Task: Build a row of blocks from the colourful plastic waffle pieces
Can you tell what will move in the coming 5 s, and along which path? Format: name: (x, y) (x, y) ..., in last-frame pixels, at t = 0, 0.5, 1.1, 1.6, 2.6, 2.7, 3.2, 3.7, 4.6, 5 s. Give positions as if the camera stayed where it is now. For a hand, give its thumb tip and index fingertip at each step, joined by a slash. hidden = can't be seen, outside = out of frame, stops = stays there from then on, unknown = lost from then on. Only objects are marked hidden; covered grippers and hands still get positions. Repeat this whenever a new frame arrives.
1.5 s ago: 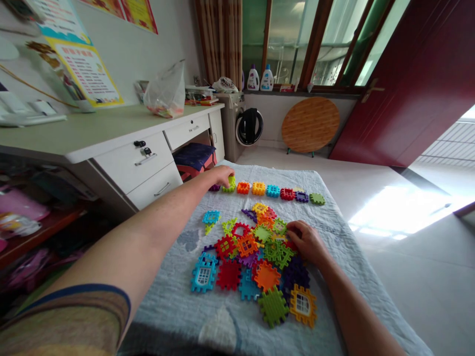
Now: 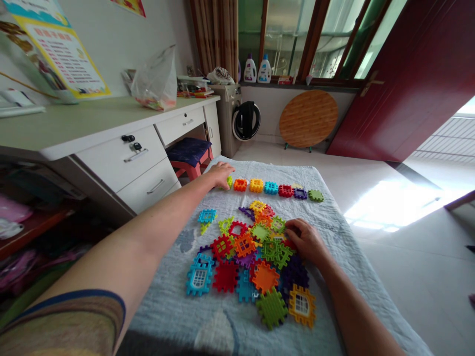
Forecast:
small stack of olive green waffle pieces: (276, 253) (276, 253) hidden hidden hidden hidden (276, 239) (292, 268) stops
yellow waffle piece with white window: (301, 305) (301, 305) (302, 301) (289, 268) (284, 272) (283, 271) (280, 263) (278, 265) (274, 270) (274, 270)
solid orange waffle piece: (265, 277) (265, 277) (257, 267) (241, 269) (229, 286) stops
left hand: (228, 190)/(235, 172) (238, 233)/(242, 217) (296, 321)/(301, 300) (280, 283)/(285, 272) (284, 292)/(282, 280) (281, 288)/(280, 280) (276, 283)/(281, 272) (274, 276)/(278, 271) (260, 236)/(264, 227) (266, 235)/(268, 222)
right hand: (288, 231)/(284, 229) (288, 232)/(285, 229) (287, 235)/(283, 230) (285, 239)/(279, 234) (279, 246)/(265, 241) (281, 245)/(267, 241) (283, 232)/(286, 238) (286, 231)/(284, 218) (277, 263)/(275, 240) (278, 260)/(275, 244)

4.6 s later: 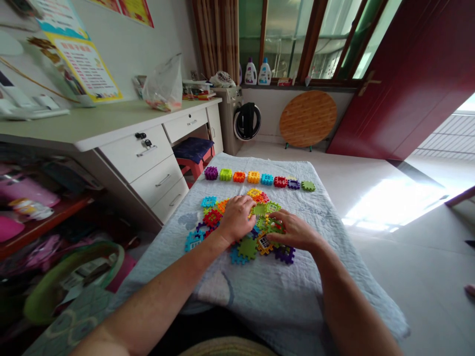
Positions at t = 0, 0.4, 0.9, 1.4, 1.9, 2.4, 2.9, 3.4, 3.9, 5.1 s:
small stack of olive green waffle pieces: (275, 227) (275, 227) (275, 227) (275, 234) (270, 214) (269, 212) (285, 202) (291, 206) (293, 208) (295, 211)
yellow waffle piece with white window: (264, 243) (264, 243) (264, 243) (264, 243) (262, 233) (262, 232) (263, 245) stops
left hand: (254, 215)/(257, 208) (259, 216)/(261, 206) (260, 215)/(260, 204) (260, 211)/(256, 199) (263, 211)/(262, 203) (256, 203)/(257, 201) (250, 204)/(250, 194) stops
right hand: (267, 236)/(267, 219) (268, 235)/(267, 222) (276, 246)/(263, 227) (280, 252)/(265, 227) (267, 226)/(268, 211) (267, 221)/(269, 208) (281, 208)/(284, 195) (287, 209)/(289, 200) (291, 209)/(292, 205) (294, 218)/(303, 205)

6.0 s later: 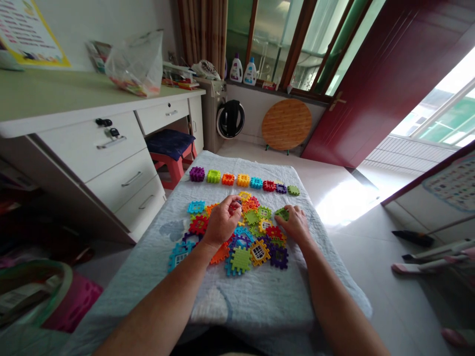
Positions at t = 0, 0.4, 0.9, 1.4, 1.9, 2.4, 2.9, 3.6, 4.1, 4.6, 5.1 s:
small stack of olive green waffle pieces: (283, 214) (286, 210) (294, 188) stops
small stack of dark purple waffle pieces: hidden hidden hidden hidden hidden (264, 237) (263, 236) (264, 215) (265, 226) (270, 214) (263, 211)
right hand: (277, 216)/(283, 210) (283, 215)/(287, 205) (295, 195)/(291, 185) (296, 192)/(290, 180) (282, 229)/(278, 223) (274, 224)/(273, 220) (263, 245)/(259, 231) (275, 221)/(273, 213) (262, 236)/(260, 220) (271, 222)/(266, 210) (268, 220)/(254, 208)

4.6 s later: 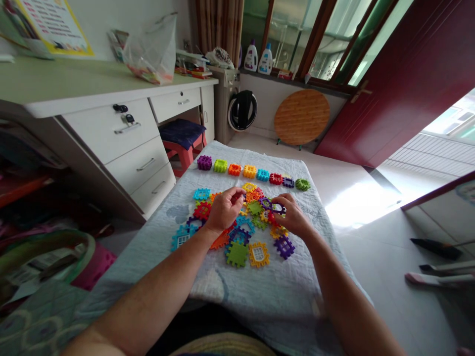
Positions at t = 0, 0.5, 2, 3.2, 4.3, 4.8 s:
small stack of dark purple waffle pieces: (275, 207) (267, 203) (265, 203) (287, 201) (284, 200) (291, 181)
left hand: (243, 198)/(246, 195) (243, 198)/(247, 195) (234, 203)/(235, 197) stops
right hand: (275, 214)/(270, 202) (272, 212)/(258, 200) (270, 212)/(259, 200) (283, 207)/(284, 195) (282, 207)/(282, 198) (290, 188)/(290, 179)

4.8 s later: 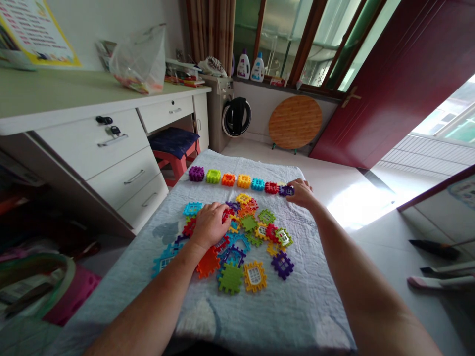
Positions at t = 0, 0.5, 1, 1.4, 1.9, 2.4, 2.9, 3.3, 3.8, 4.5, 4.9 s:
green waffle piece with white window: (284, 237) (284, 237) (284, 237) (284, 237) (284, 237) (284, 237) (284, 237) (284, 237) (284, 237) (287, 234) (292, 214)
left hand: (228, 218)/(229, 210) (228, 218)/(229, 210) (228, 218)/(229, 210) (228, 217)/(229, 210) (228, 217)/(229, 210) (228, 218)/(229, 210) (227, 213)/(230, 207) (222, 208)/(227, 204) stops
right hand: (287, 198)/(286, 187) (284, 193)/(282, 184) (282, 197)/(282, 186) (283, 195)/(282, 186) (282, 196)/(282, 187) (284, 197)/(283, 189) (264, 212)/(263, 201) (262, 219)/(264, 207) (287, 201)/(280, 200) (277, 236)/(280, 226) (285, 217)/(284, 211)

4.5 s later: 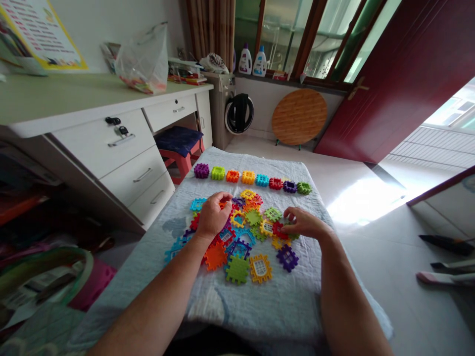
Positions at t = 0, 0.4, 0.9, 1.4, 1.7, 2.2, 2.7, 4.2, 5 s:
green waffle piece with white window: (291, 228) (296, 208) (285, 217) (283, 212) (273, 213) (273, 213) (275, 213) (278, 208) (277, 209)
right hand: (282, 230)/(284, 220) (289, 212)/(288, 206) (288, 206)/(290, 206) (280, 219)/(280, 208) (268, 220)/(268, 208) (279, 224)/(270, 204) (273, 220)/(276, 209) (276, 215)/(278, 203) (276, 216)/(278, 205)

